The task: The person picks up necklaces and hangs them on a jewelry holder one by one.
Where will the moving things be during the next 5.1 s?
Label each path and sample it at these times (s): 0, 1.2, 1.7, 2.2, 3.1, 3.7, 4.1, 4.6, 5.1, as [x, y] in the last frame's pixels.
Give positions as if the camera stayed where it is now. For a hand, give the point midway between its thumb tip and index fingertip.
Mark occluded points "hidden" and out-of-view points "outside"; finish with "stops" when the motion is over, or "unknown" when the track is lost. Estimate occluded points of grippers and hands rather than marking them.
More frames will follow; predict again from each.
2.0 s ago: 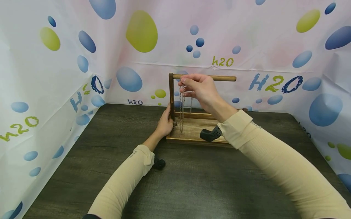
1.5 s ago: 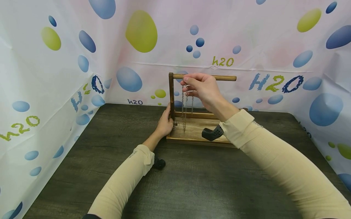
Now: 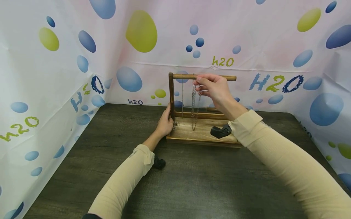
chunky silver link necklace: [195, 106] [202, 106] [204, 106] [206, 106] [213, 103] [218, 103] [223, 103] [228, 103] [232, 102]
right hand: [196, 78] [204, 78] [207, 79] [209, 79] [218, 77] [224, 78] [229, 77] [235, 77] [241, 76]

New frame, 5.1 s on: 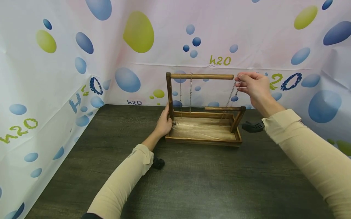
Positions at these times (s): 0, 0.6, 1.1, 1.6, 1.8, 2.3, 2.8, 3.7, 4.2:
chunky silver link necklace: [230, 100] [234, 97] [230, 90] [227, 90] [225, 90] [220, 90] [213, 91] [205, 93] [202, 94]
right hand: [238, 74] [241, 70] [236, 66] [231, 66] [229, 66] [224, 66] [217, 67] [207, 69] [202, 70]

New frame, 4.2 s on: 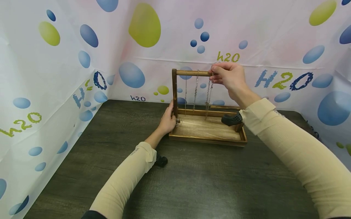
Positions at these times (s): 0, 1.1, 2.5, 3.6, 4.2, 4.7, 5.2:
right hand: [210, 67] [208, 73] [183, 101] [176, 126] [177, 126] [178, 129] [176, 125]

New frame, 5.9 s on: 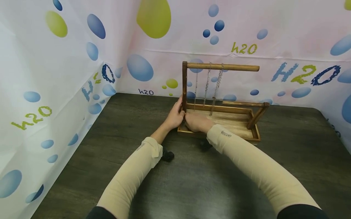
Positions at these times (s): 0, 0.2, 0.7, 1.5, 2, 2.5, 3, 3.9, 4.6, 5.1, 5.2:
thin chain necklace with pendant: [185, 119] [186, 118] [186, 118] [188, 116] [188, 115] [188, 112] [189, 107] [198, 94] [203, 92] [209, 92] [210, 92]
right hand: [184, 121] [187, 119] [189, 121] [189, 117] [190, 106] [189, 96] [190, 87] [196, 72] [203, 67] [210, 68] [212, 68]

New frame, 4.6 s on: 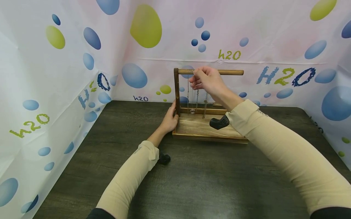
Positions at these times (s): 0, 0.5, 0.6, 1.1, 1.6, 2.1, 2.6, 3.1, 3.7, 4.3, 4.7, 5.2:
thin chain necklace with pendant: [194, 96] [199, 96] [200, 95] [206, 95] [211, 94] [213, 94] [222, 92] [231, 91] [237, 90] [242, 88] [245, 86] [237, 88]
right hand: [193, 73] [199, 73] [200, 73] [205, 72] [210, 73] [215, 72] [226, 70] [236, 69] [244, 67] [251, 64] [252, 62] [246, 63]

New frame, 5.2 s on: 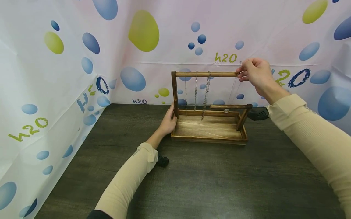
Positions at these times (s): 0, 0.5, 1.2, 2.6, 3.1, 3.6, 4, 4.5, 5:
thin chain necklace with pendant: [233, 90] [230, 89] [224, 89] [220, 91] [218, 93] stops
right hand: [242, 65] [238, 64] [233, 64] [225, 66] [224, 70] [223, 74] [222, 76] [223, 79] [228, 79]

